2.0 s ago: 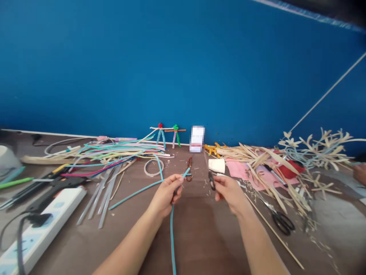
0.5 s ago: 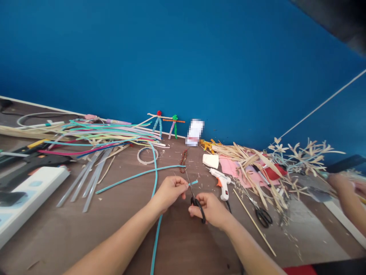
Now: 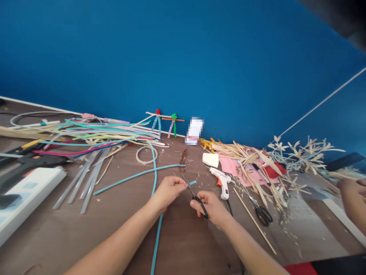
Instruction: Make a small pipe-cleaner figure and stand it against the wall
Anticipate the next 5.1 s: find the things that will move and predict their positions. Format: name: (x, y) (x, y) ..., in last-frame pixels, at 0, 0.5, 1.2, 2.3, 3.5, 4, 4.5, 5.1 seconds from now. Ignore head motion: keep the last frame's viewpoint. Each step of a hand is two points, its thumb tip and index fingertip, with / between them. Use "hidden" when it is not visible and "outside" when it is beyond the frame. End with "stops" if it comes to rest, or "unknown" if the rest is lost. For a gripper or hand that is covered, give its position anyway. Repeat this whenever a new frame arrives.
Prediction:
black-handled scissors: (196, 199) (197, 199) (206, 198) (201, 205) (228, 205) (240, 207) (250, 209) (250, 209)
long light blue pipe cleaner: (160, 224) (162, 225) (165, 221) (165, 224) (135, 185) (119, 127) hidden hidden
light blue pipe cleaner: (138, 175) (138, 175) (138, 175) (138, 175) (138, 175) (138, 175) (150, 170) (157, 175)
short blue pipe-cleaner piece: (193, 183) (167, 164) stops
short blue pipe-cleaner piece: hidden hidden (191, 179) (195, 186) (194, 204) stops
left hand: (187, 186)/(187, 190) (189, 188)/(187, 192) (190, 184)/(193, 187) (192, 191)/(193, 199) (171, 151)/(172, 157) (140, 134)/(140, 132) (152, 172)/(151, 172) (163, 164)/(160, 167)
right hand: (188, 203)/(198, 206) (189, 200)/(199, 207) (199, 200)/(206, 205) (194, 210)/(205, 212) (222, 207)/(229, 210) unknown

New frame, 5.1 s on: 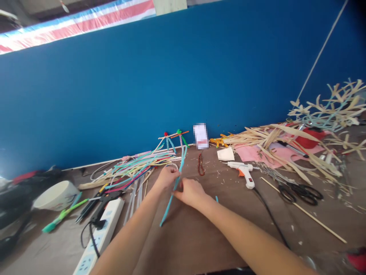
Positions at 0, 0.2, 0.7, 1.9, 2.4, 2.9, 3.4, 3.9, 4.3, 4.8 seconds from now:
light blue pipe cleaner: (176, 184) (181, 175) (182, 177) (186, 185) (186, 197) (186, 200) (186, 200) (187, 201) (179, 192) (176, 190)
light blue pipe cleaner: (176, 186) (183, 177) (185, 180) (191, 188) (192, 199) (192, 201) (193, 201) (194, 202) (183, 193) (179, 191)
left hand: (180, 174)/(179, 178) (183, 167)/(180, 171) (186, 173)/(188, 172) (185, 173)/(185, 170) (170, 168)/(173, 166) (168, 168)/(170, 164) (168, 168)/(170, 165) (166, 168)/(165, 170) (154, 169)/(153, 171) (147, 171)/(147, 170)
right hand: (174, 192)/(181, 187) (180, 179)/(183, 181) (186, 182)/(189, 186) (189, 186)/(191, 193) (186, 193)/(187, 199) (188, 197)/(187, 202) (189, 197)/(187, 204) (188, 198)/(188, 205) (191, 200)/(189, 205) (193, 200)/(190, 206)

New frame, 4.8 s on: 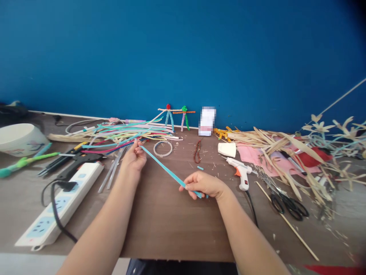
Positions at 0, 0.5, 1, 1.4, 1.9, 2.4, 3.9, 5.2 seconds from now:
light blue pipe cleaner: (170, 173) (181, 183) (184, 167) (187, 166) (187, 163) (191, 162) (176, 159) (186, 166)
light blue pipe cleaner: (170, 173) (181, 183) (184, 167) (187, 166) (186, 163) (185, 161) (183, 159) (189, 165)
short blue pipe-cleaner piece: (200, 168) (200, 168) (200, 168) (200, 168) (200, 168) (200, 168) (200, 168) (190, 165)
left hand: (137, 142)/(138, 140) (150, 140)/(151, 143) (172, 149)/(174, 148) (188, 161)/(188, 161) (188, 161)/(188, 162) (189, 161)/(188, 162) (181, 157)/(175, 160) (188, 164)/(187, 166)
right hand: (185, 188)/(180, 192) (181, 194)/(173, 186) (182, 171)/(180, 172) (184, 168)/(183, 168) (188, 165)/(187, 168) (191, 164)/(191, 164) (210, 159)/(208, 160) (188, 166)/(188, 163)

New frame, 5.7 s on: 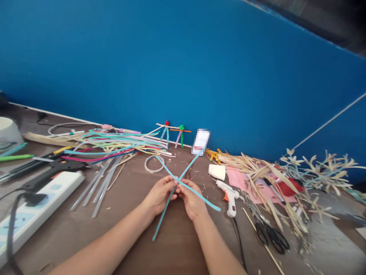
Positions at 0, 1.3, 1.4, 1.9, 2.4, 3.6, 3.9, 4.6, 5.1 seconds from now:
light blue pipe cleaner: (177, 182) (176, 181) (176, 181) (175, 182) (177, 187) (177, 188) stops
left hand: (179, 182)/(177, 181) (179, 180)/(177, 181) (179, 180)/(177, 180) (178, 181)/(176, 181) (180, 186)/(178, 185) (179, 189)/(180, 188) (179, 189)/(179, 191) (179, 187)/(177, 190) (177, 188)/(175, 191)
right hand: (179, 186)/(180, 182) (177, 185)/(177, 186) (177, 185)/(177, 186) (180, 189)/(175, 184) (181, 192)/(176, 181) (180, 188)/(179, 190) stops

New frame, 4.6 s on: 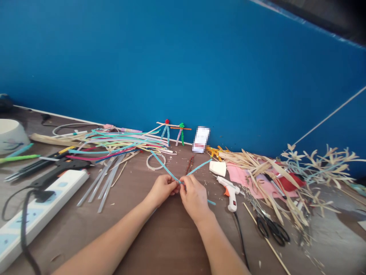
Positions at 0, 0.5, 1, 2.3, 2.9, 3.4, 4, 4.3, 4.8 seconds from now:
light blue pipe cleaner: (180, 183) (180, 185) (180, 182) (179, 185) (172, 184) (174, 179) (178, 174) (181, 179) (182, 176)
light blue pipe cleaner: (180, 183) (180, 185) (180, 182) (179, 185) (173, 178) (174, 176) (178, 174) (181, 179) (179, 175)
left hand: (180, 183)/(178, 186) (178, 184)/(177, 187) (180, 182)/(178, 186) (179, 185)/(178, 187) (179, 183)/(174, 185) (178, 179)/(175, 180) (175, 180)/(179, 176) stops
right hand: (183, 185)/(180, 183) (183, 186)/(181, 185) (184, 185)/(182, 185) (182, 186)/(180, 187) (176, 183)/(175, 182) (176, 180)/(176, 176) (180, 178)/(184, 180) (182, 182)/(189, 186) (186, 180)/(185, 178)

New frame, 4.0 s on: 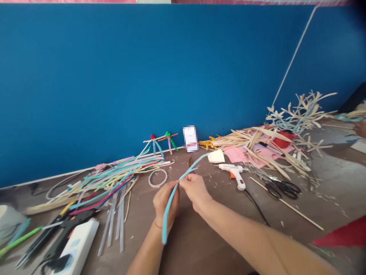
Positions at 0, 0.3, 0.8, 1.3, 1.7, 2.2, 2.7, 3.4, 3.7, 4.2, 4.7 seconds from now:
light blue pipe cleaner: (178, 182) (182, 185) (182, 182) (183, 183) (183, 183) (182, 184) (186, 188) (185, 183) stops
light blue pipe cleaner: (178, 182) (182, 185) (180, 182) (180, 183) (182, 183) (182, 184) (185, 190) (183, 183) stops
left hand: (178, 188)/(181, 183) (181, 190)/(182, 186) (182, 184)/(182, 183) (185, 185)/(186, 186) (187, 186)/(187, 188) (182, 189)/(183, 185) (182, 194)/(188, 189) (184, 185)/(184, 179) (181, 184)/(181, 180) (182, 185)/(184, 186) (184, 186)/(186, 187)
right hand: (182, 184)/(185, 185) (184, 188)/(191, 189) (187, 184)/(186, 183) (187, 188)/(187, 187) (188, 188)/(187, 188) (186, 186)/(186, 189) (188, 191)/(195, 189) (190, 183)/(190, 186) (188, 183)/(188, 186) (187, 184)/(186, 187) (190, 185)/(189, 188)

